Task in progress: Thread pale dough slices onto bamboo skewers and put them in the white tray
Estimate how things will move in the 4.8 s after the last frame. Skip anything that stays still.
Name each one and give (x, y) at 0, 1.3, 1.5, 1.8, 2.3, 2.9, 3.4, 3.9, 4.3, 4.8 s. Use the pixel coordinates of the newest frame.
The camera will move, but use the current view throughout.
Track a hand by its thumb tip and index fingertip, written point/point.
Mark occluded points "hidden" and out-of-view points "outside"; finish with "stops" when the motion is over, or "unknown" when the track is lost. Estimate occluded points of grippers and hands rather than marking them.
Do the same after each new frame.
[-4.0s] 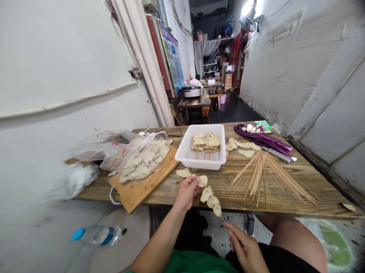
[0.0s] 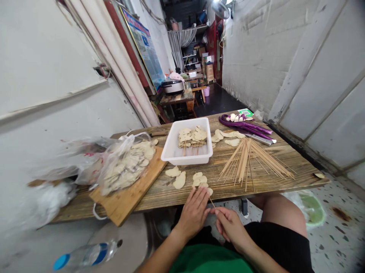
bamboo skewer loaded with dough slices: (208, 191) (206, 189) (206, 189) (205, 188) (205, 188) (192, 193) (189, 180) (185, 137) stops
small pale dough slice: (197, 176) (196, 172) (196, 172) (196, 171) (196, 171) (181, 175) (178, 166) (181, 130) stops
left hand: (208, 208)/(212, 193) (207, 198)/(210, 184) (204, 193)/(204, 177) (204, 187)/(200, 171) (202, 185)/(198, 169) (172, 183)/(172, 172) (165, 181)/(167, 174) (167, 185)/(169, 177) (169, 185)/(172, 178) (177, 181)/(175, 180)
right hand: (214, 209)/(209, 213) (209, 203)/(205, 207) (210, 203)/(206, 208) (210, 204)/(206, 208) (209, 202)/(206, 206) (202, 217)/(200, 218) (200, 201)/(201, 202) (189, 138)/(192, 140) unknown

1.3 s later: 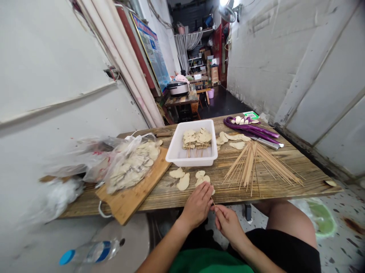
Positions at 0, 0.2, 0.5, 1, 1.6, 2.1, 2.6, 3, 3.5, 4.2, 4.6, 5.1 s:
bamboo skewer loaded with dough slices: (210, 192) (210, 192) (209, 191) (209, 191) (196, 196) (193, 182) (190, 139) stops
small pale dough slice: (200, 174) (200, 174) (201, 174) (200, 173) (186, 177) (183, 167) (186, 132) stops
thin bamboo skewer: hidden hidden hidden hidden hidden hidden hidden hidden hidden (265, 168) (213, 196) (206, 202)
rounded pale dough slice: (183, 182) (183, 182) (183, 182) (183, 182) (183, 182) (183, 182) (183, 182) (183, 182) (183, 182) (186, 180) (191, 182) (191, 181)
left hand: (211, 201)/(215, 188) (208, 197)/(209, 180) (208, 190)/(204, 174) (206, 188)/(203, 171) (177, 185)/(176, 174) (169, 182)/(171, 175) (171, 186)/(173, 178) (173, 187)/(176, 180) (181, 183)/(178, 181) (184, 181)/(183, 181) (191, 182)/(191, 180) (190, 180)/(190, 178)
right hand: (213, 207)/(209, 211) (214, 207)/(209, 212) (214, 208)/(210, 212) (214, 206)/(209, 210) (207, 222)/(204, 222) (205, 205)/(205, 206) (194, 140)/(197, 142) unknown

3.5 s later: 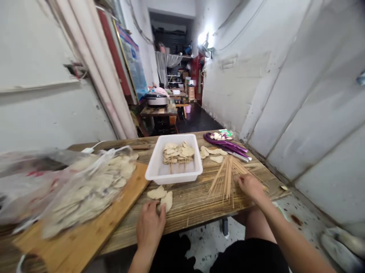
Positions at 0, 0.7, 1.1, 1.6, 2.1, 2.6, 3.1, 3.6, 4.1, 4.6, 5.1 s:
thin bamboo skewer: hidden (243, 180) (201, 214) (193, 223) (193, 222) (193, 223) (194, 222) (192, 221) (194, 221) stops
rounded pale dough slice: (167, 201) (171, 200) (177, 201) (177, 200) (178, 200) (178, 202) (179, 200) (178, 200) (180, 200) (181, 197) (184, 198)
left hand: (164, 204)/(160, 202) (170, 201)/(168, 201) (178, 201)/(176, 198) (176, 199)/(176, 197) (177, 199)/(177, 197) (177, 200)/(177, 198) (178, 200)/(178, 197) (177, 199)/(175, 196) (180, 199)/(179, 196) (183, 199)/(180, 194) (185, 199)/(184, 195)
right hand: (238, 178)/(241, 181) (241, 179)/(240, 180) (214, 240)/(205, 233) (211, 241)/(200, 234) (209, 241)/(198, 233) (209, 240)/(198, 234) (209, 240)/(198, 232) (208, 238)/(197, 231) (208, 237)/(198, 230) stops

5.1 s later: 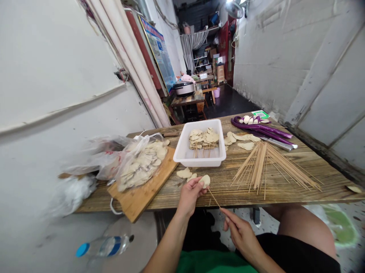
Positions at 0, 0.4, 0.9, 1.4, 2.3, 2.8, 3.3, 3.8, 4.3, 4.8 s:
thin bamboo skewer: (217, 203) (217, 203) (217, 201) (215, 205) (220, 195) (226, 195) (228, 211) (226, 215) stops
rounded pale dough slice: (205, 181) (204, 182) (205, 181) (204, 184) (221, 198) (227, 199) (230, 215) (228, 218) stops
oval pale dough slice: (193, 177) (193, 177) (193, 177) (193, 177) (193, 180) (194, 175) (210, 188) stops
left hand: (205, 182)/(205, 178) (203, 181)/(201, 181) (201, 178)/(201, 176) (202, 178)/(205, 179) (197, 181)/(190, 177) (194, 181)/(195, 178) (206, 187)/(205, 183) (205, 188)/(206, 185) (207, 185)/(209, 183) (209, 186)/(211, 182)
right hand: (226, 218)/(219, 210) (227, 218)/(218, 210) (226, 214)/(218, 206) (222, 216)/(214, 213) (226, 208)/(223, 209) (232, 209)/(229, 210) (239, 232)/(233, 227) stops

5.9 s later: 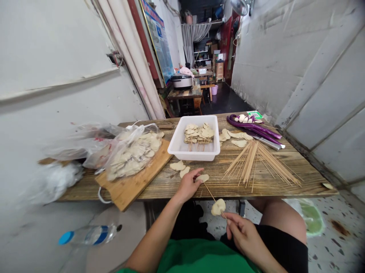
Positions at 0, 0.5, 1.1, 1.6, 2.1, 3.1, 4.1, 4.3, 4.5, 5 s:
thin bamboo skewer: (217, 204) (217, 204) (216, 202) (213, 198) (213, 198) (211, 196) (213, 198) (213, 198) (213, 197) (212, 194)
rounded pale dough slice: (218, 207) (218, 207) (216, 205) (213, 200) (214, 201) (212, 199) (214, 201) (214, 201) (214, 201) (213, 197)
left hand: (202, 181)/(204, 169) (201, 180)/(203, 169) (203, 181)/(205, 170) (201, 178)/(202, 168) (202, 177)/(200, 168) (200, 171)/(197, 167) (200, 172)/(195, 168) (200, 172)/(196, 168) (202, 172)/(198, 169) (199, 171)/(198, 168)
right hand: (226, 219)/(219, 216) (226, 219)/(219, 217) (223, 215)/(216, 212) (220, 211)/(214, 207) (221, 212)/(214, 208) (220, 210)/(213, 207) (222, 212)/(215, 210) (222, 211)/(215, 210) (220, 210)/(215, 209) (220, 207)/(215, 205)

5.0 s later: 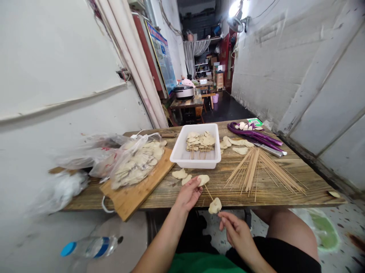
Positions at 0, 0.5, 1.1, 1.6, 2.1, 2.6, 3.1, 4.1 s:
thin bamboo skewer: (214, 203) (214, 202) (215, 202) (216, 203) (214, 199) (213, 195) (218, 201) (219, 204)
rounded pale dough slice: (215, 206) (215, 205) (216, 204) (216, 206) (214, 201) (214, 198) (216, 194) (215, 193)
oval pale dough slice: (202, 180) (203, 178) (204, 179) (205, 181) (208, 182) (210, 185) (214, 183) (214, 184)
left hand: (200, 179)/(199, 176) (202, 180)/(201, 178) (204, 179)/(203, 178) (204, 180)/(201, 180) (207, 183)/(204, 183) (209, 184)/(210, 184) (211, 200)/(216, 186) (215, 200)/(218, 183)
right hand: (222, 216)/(217, 215) (222, 216)/(217, 214) (223, 214)/(218, 213) (223, 217)/(218, 216) (220, 211)/(215, 209) (219, 209)/(214, 206) (218, 212)/(217, 203) (224, 216)/(218, 212)

